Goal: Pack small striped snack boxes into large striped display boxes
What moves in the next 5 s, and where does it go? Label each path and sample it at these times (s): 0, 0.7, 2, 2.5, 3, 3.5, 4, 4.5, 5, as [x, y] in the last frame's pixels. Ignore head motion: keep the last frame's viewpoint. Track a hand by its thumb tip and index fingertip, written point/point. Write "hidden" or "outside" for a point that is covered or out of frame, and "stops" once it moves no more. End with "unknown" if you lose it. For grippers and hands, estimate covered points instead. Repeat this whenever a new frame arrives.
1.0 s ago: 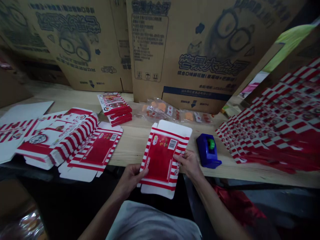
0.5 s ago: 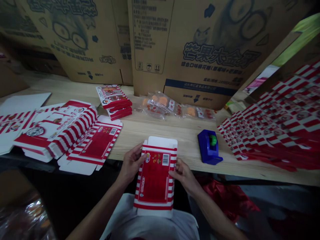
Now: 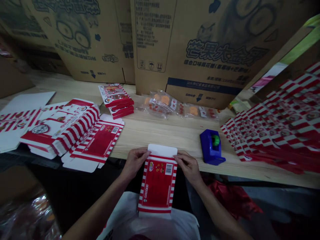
red-and-white striped snack box: [158, 181] [157, 186] [160, 187] [157, 176] [144, 181] [145, 186] [155, 160] [152, 151] [141, 148]
clear packet of orange snacks: [201, 112] [201, 112] [201, 112] [201, 112] [201, 112] [201, 112] [201, 112] [201, 111] [192, 105]
left hand: [152, 153]/[152, 156] [153, 159]/[152, 160] [154, 161]/[155, 160] [154, 149]/[151, 144] [164, 155]/[162, 153] [165, 161]/[165, 160] [144, 137]/[141, 134] [144, 164]/[147, 139] [147, 159]/[142, 136]
right hand: [176, 158]/[174, 156] [175, 163]/[172, 163] [217, 157]/[218, 154] [224, 158]/[222, 160] [213, 166]/[211, 169] [166, 165]/[173, 167] [173, 131]/[172, 133] [192, 114]/[194, 112] [198, 96]/[195, 85]

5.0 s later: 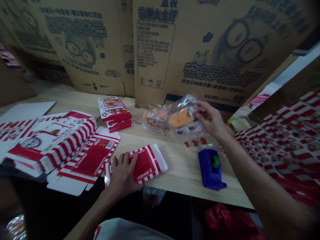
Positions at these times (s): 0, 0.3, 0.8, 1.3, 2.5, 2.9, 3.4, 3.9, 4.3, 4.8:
red-and-white striped snack box: [135, 167] [129, 171] [131, 172] [140, 176] [153, 220] [151, 226] [150, 228] [149, 233] stops
clear packet of orange snacks: [189, 123] [177, 162] [168, 157] [167, 166] hidden hidden hidden hidden hidden hidden
left hand: [141, 180]/[137, 154] [137, 182]/[132, 156] [139, 190]/[135, 159] [148, 192]/[143, 160] [144, 196]/[142, 167] [147, 199]/[147, 186] [146, 187]/[146, 176] [145, 191]/[145, 189] [147, 187]/[145, 184] [147, 193]/[148, 194]
right hand: [195, 116]/[192, 105] [168, 147]/[160, 144] [174, 142]/[174, 138] [166, 154]/[169, 147] [172, 189]/[174, 173] [171, 191]/[168, 191] [168, 189]/[166, 186] [165, 192]/[165, 190] [165, 187]/[168, 190] [168, 196]/[167, 197]

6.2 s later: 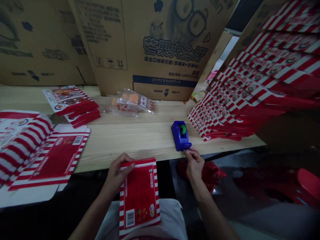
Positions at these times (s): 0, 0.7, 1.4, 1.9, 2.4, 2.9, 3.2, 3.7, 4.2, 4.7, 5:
red-and-white striped snack box: [139, 196] [140, 200] [129, 179] [48, 82] [62, 95] stops
red-and-white striped snack box: [54, 158] [54, 158] [54, 158] [60, 158] [66, 158] [75, 165] [77, 165] [62, 157] [117, 161] [129, 155] [126, 178]
left hand: [134, 164]/[131, 166] [139, 167]/[136, 171] [101, 159]/[104, 150] [81, 156]/[50, 147] [88, 157]/[56, 148] [97, 165]/[65, 153] [96, 166]/[66, 153] [83, 167]/[46, 143] [103, 153]/[105, 150] [116, 160]/[119, 151] [116, 156]/[114, 142]
right hand: [187, 152]/[187, 153] [143, 170]/[148, 162] [138, 159]/[144, 154] [66, 91]/[64, 88] [90, 128]/[88, 125] [82, 142]/[83, 137] [79, 144]/[82, 142] [80, 159]/[87, 145] [130, 150]/[132, 145] [140, 146]/[141, 141] [141, 162]/[143, 150]

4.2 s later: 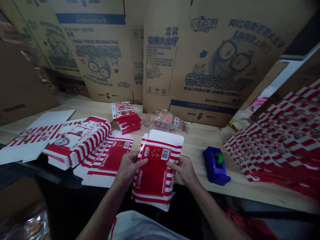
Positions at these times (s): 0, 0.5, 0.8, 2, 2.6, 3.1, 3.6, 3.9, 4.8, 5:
red-and-white striped snack box: [157, 169] [165, 167] [160, 190] [164, 198] [163, 201] [166, 202] [165, 205] [163, 202] [160, 189] [156, 194]
left hand: [147, 159]/[146, 157] [154, 169]/[155, 162] [154, 165]/[151, 152] [159, 168]/[157, 165] [160, 172]/[160, 174] [161, 173]/[162, 173] [161, 178]/[162, 178] [158, 174]/[158, 174] [167, 161]/[163, 158] [170, 165]/[166, 163]
right hand: [166, 163]/[167, 159] [174, 162]/[174, 158] [174, 179]/[175, 167] [180, 171]/[182, 172] [179, 180]/[178, 178] [180, 179]/[181, 176] [182, 186]/[181, 185] [211, 178]/[212, 171] [225, 184]/[225, 186] [225, 186]/[225, 190]

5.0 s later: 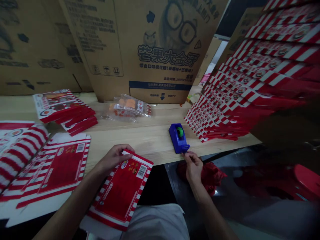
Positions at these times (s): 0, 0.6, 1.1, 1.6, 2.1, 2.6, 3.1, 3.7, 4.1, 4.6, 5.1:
red-and-white striped snack box: [122, 191] [118, 201] [109, 174] [115, 166] [106, 159] [96, 168] [102, 167] [113, 164] [124, 166] [136, 189] [134, 198]
clear packet of orange snacks: [137, 106] [137, 106] [137, 106] [139, 106] [151, 101] [146, 141] [138, 147] hidden hidden hidden hidden
left hand: [134, 155]/[132, 153] [134, 165]/[135, 164] [100, 147]/[101, 144] [106, 179]/[103, 153] [108, 176]/[107, 145] [106, 180]/[97, 153] [111, 178]/[104, 150] [126, 175]/[118, 147] [130, 164]/[113, 146] [123, 176]/[113, 155] [128, 181]/[126, 169]
right hand: [186, 154]/[186, 156] [140, 167]/[146, 168] [122, 135]/[124, 141] [134, 110]/[131, 109] [157, 88]/[155, 90] [139, 123]/[135, 123] [125, 146]/[119, 148] [137, 150]/[138, 144] [141, 153]/[151, 151] [150, 162]/[150, 150] [145, 170]/[146, 167]

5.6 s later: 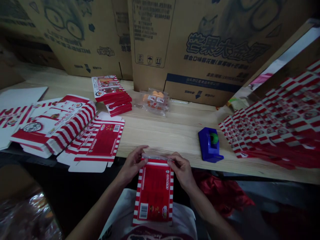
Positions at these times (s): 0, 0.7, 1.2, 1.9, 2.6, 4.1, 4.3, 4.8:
red-and-white striped snack box: [154, 190] [153, 191] [155, 192] [157, 190] [159, 194] [155, 181] [138, 115] [100, 80]
left hand: [149, 159]/[148, 150] [147, 159]/[145, 160] [152, 165]/[154, 158] [153, 161]/[149, 162] [157, 162]/[152, 161] [134, 154]/[138, 145] [118, 140]/[102, 127] [121, 144]/[101, 128]
right hand: [167, 161]/[166, 159] [164, 158]/[166, 160] [171, 165]/[170, 168] [218, 151]/[216, 153] [215, 163]/[214, 164] [163, 164]/[171, 159] [158, 115]/[163, 113] [110, 91]/[108, 87]

